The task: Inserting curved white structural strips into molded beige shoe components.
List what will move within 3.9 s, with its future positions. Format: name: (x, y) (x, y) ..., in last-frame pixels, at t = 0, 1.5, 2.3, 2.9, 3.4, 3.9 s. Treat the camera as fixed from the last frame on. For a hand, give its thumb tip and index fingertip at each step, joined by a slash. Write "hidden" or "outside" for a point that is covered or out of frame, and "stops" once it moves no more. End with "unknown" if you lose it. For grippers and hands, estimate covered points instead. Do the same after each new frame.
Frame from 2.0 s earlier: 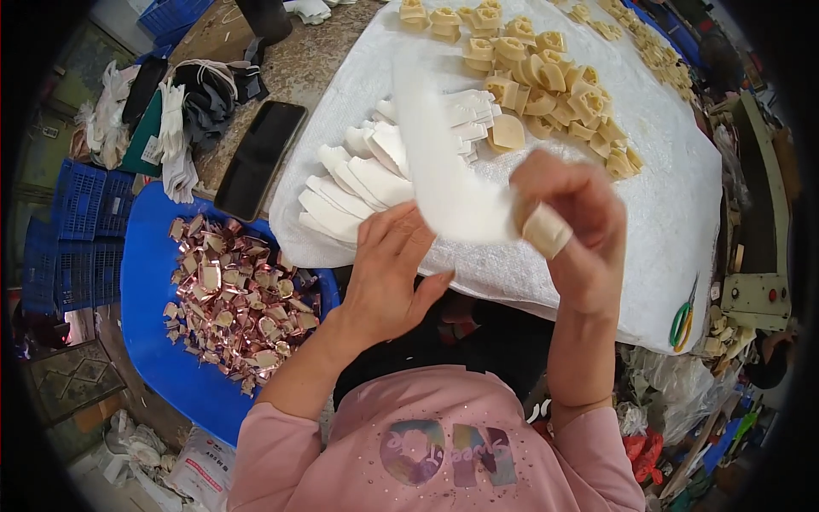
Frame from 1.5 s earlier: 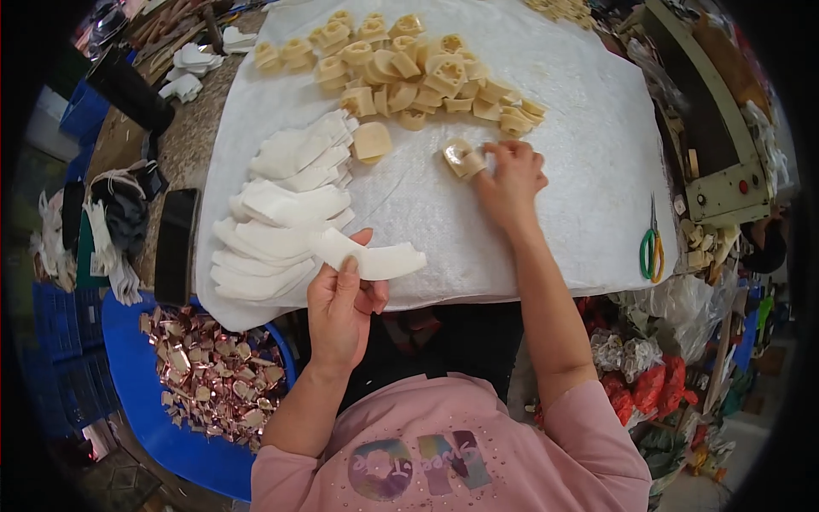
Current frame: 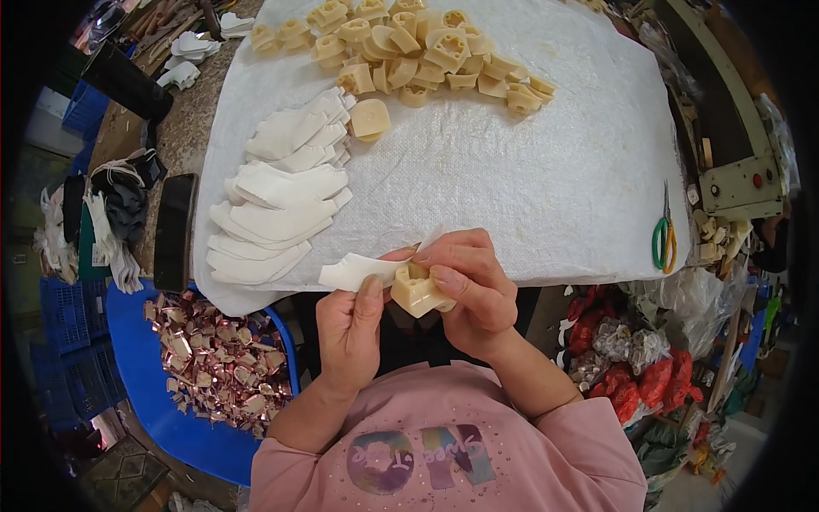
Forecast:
curved white strip with metallic pink face: (380, 270) (408, 282) (393, 281) (428, 278) (415, 272) hidden
molded beige shoe heel: (417, 289) (425, 278) (404, 277) (423, 292) (418, 278) hidden
left hand: (373, 280)/(400, 254) (398, 289)/(400, 266) (397, 290)/(393, 284) (409, 314)/(410, 311) (400, 294)/(405, 294) (415, 310)/(410, 318)
right hand: (424, 285)/(431, 273) (425, 290)/(420, 283) (415, 300)/(409, 283) (467, 283)/(443, 270) (439, 284)/(421, 268) (429, 303)/(415, 259)

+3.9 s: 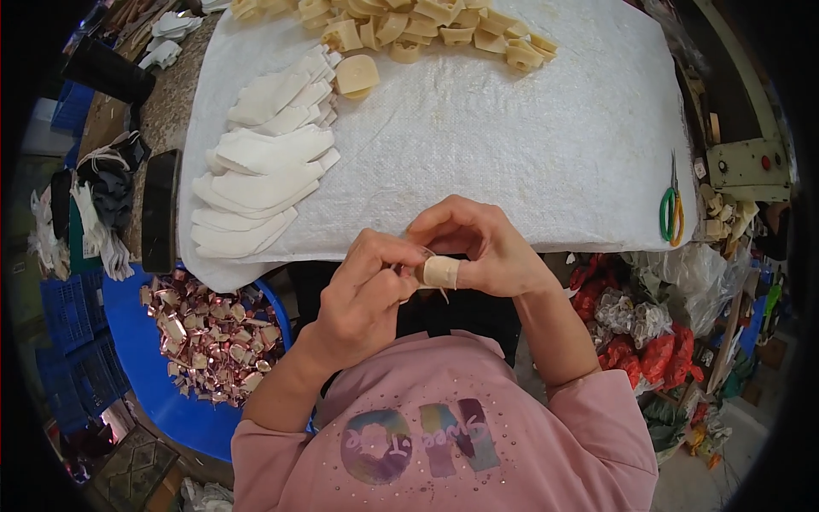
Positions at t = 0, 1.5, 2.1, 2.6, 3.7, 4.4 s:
curved white strip with metallic pink face: hidden (406, 248) (407, 250) (407, 256) (410, 236) (406, 285)
molded beige shoe heel: hidden (422, 243) (414, 270) (409, 267) (411, 241) (425, 262)
left hand: (408, 278)/(402, 287) (409, 288)/(409, 258) (382, 264)/(407, 203) (385, 255)/(387, 198) (454, 311)/(395, 191) (435, 269)/(420, 236)
right hand: (423, 270)/(406, 223) (428, 255)/(421, 207) (427, 233)/(405, 231) (411, 270)/(379, 240) (416, 253)/(420, 232) (433, 223)/(428, 231)

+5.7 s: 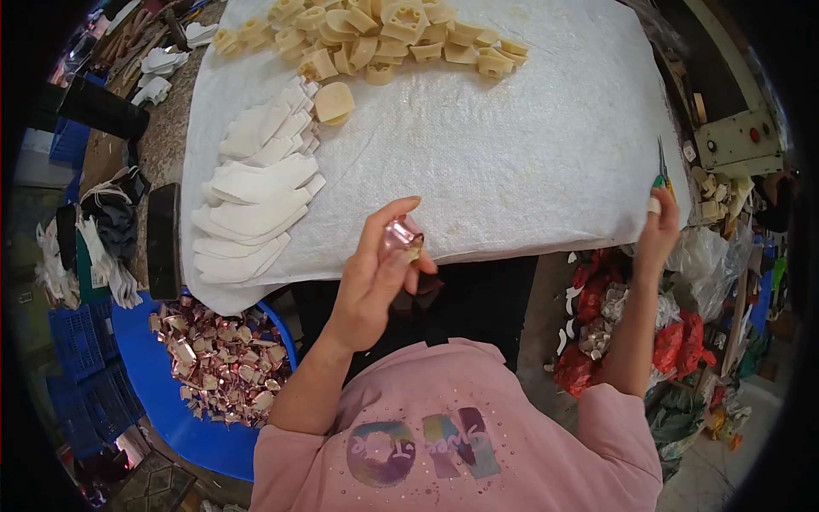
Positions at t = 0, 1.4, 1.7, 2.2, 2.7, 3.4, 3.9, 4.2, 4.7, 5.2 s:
curved white strip with metallic pink face: (402, 234) (339, 245) (338, 243) (347, 248) (362, 255) (258, 283) (177, 352) (169, 354) stops
molded beige shoe heel: (404, 238) (354, 252) (354, 248) (361, 254) (372, 266) (268, 288) (179, 355) (170, 355) stops
green and yellow handled scissors: (663, 178) (464, 261) (459, 263) (459, 261) (472, 261) (633, 185) (667, 190) stops
left hand: (404, 250)/(404, 205) (350, 265)/(350, 216) (359, 260)/(347, 217) (335, 255)/(350, 217) (342, 250)/(380, 227) (253, 280)/(260, 246) (181, 351)/(159, 337) (234, 254)/(229, 231) (246, 232)/(248, 219) (251, 224)/(253, 199)
right hand: (654, 201)/(659, 186) (487, 297)/(483, 236) (482, 294)/(478, 235) (478, 290)/(471, 238) (477, 281)/(477, 232) (632, 203)/(643, 178) (568, 139)/(562, 118) (294, 195)/(283, 176) (265, 194)/(265, 178) (274, 181)/(272, 176)

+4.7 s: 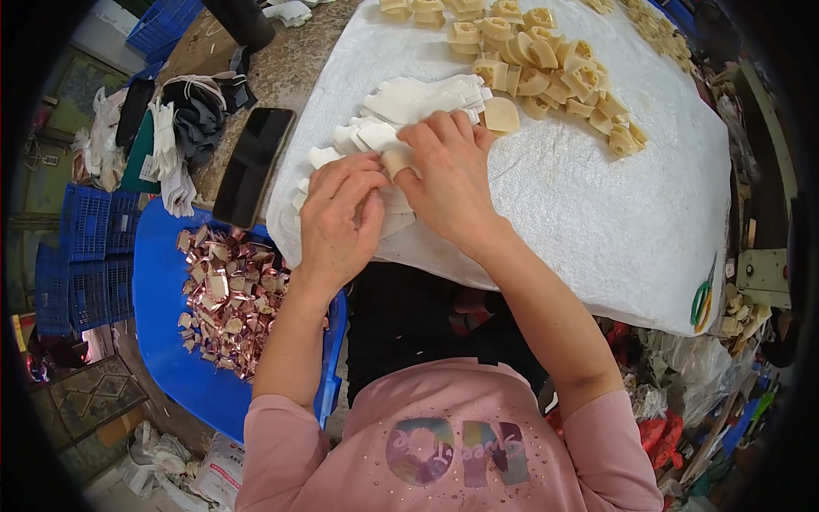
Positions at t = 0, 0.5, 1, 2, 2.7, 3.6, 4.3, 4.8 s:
curved white strip with metallic pink face: hidden (408, 129) (592, 169) (438, 202) (411, 132) (534, 235) (492, 250) (490, 260)
molded beige shoe heel: (502, 115) (502, 115) (502, 115) (502, 115) (544, 183) (594, 193) (534, 284) (530, 283)
molded beige shoe heel: hidden hidden hidden (499, 108) (532, 190) (550, 205) stops
left hand: (371, 195)/(382, 183) (375, 189)/(392, 166) (364, 193)/(377, 170) (429, 199)/(442, 171) (417, 124)/(429, 108) (539, 248)/(542, 236) (483, 253)/(513, 242) (490, 268)/(515, 248)
right hand: (402, 167)/(409, 152) (414, 159)/(413, 153) (634, 200)/(625, 190) (539, 139)/(546, 129) (535, 199)/(559, 165) (594, 207)/(595, 176) (529, 282)/(555, 271) (523, 279)/(551, 267)

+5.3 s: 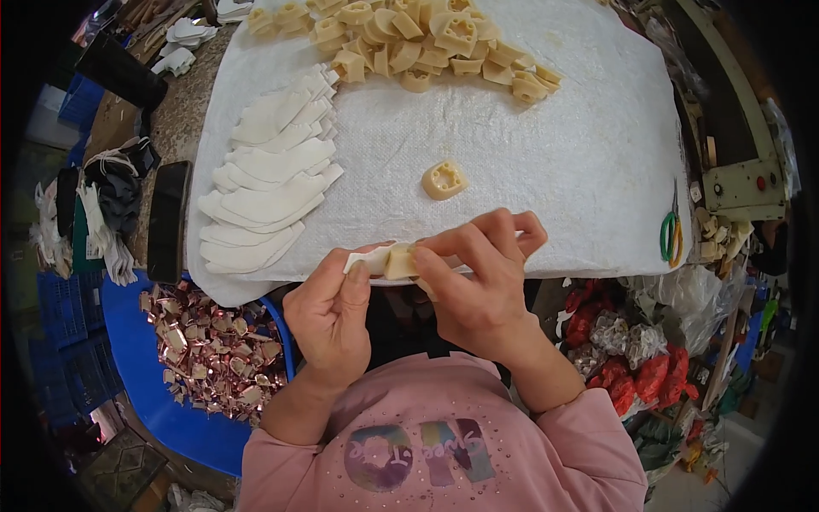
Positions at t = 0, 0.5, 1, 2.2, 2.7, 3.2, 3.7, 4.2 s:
curved white strip with metallic pink face: (376, 261) (403, 264) (411, 277) (441, 264) (441, 304) (439, 280) (418, 267) (431, 280)
molded beige shoe heel: (402, 261) (411, 250) hidden (442, 277) (442, 303) (432, 281) (423, 274) (417, 272)
left hand: (354, 262)/(373, 246) (395, 272)/(402, 244) (419, 273)/(408, 270) (422, 297)/(426, 292) (418, 303)/(415, 313) (422, 284)/(410, 275) (419, 275)/(410, 266) (421, 290)/(406, 281)
right hand: (436, 276)/(422, 262) (437, 271)/(424, 258) (433, 292)/(422, 281) (473, 282)/(451, 267) (453, 300)/(429, 249) (435, 256)/(424, 215) (436, 282)/(437, 259) (441, 287)/(434, 243)

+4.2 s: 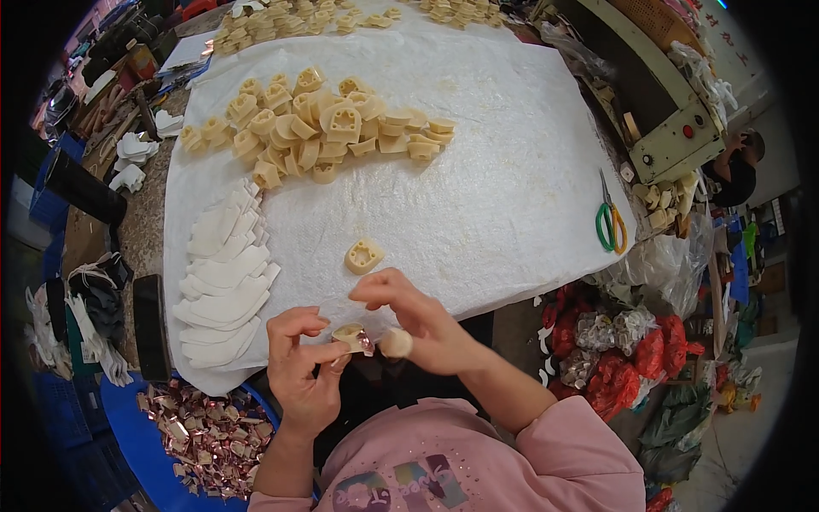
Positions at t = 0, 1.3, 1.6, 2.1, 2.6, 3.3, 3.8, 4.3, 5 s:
curved white strip with metallic pink face: (362, 343) (342, 339) (330, 338) (325, 329) (350, 359) (343, 337) (331, 322) (169, 430) hidden
molded beige shoe heel: (351, 339) (346, 347) (336, 341) (332, 333) (360, 342) (356, 341) (339, 333) (170, 432) hidden
left hand: (356, 353)/(343, 348) (320, 343)/(317, 296) (331, 340)/(322, 303) (334, 377)/(300, 293) (360, 356)/(343, 319) (376, 335)/(338, 333) (353, 329)/(320, 326) (180, 428)/(158, 427) (222, 338)/(212, 324)
right hand: (370, 347)/(357, 313) (351, 343)/(324, 328) (352, 348)/(324, 325) (345, 341)/(350, 310) (363, 315)/(362, 323) (362, 312)/(342, 313) (347, 317)/(333, 305) (289, 290)/(272, 269) (219, 299)/(207, 293)

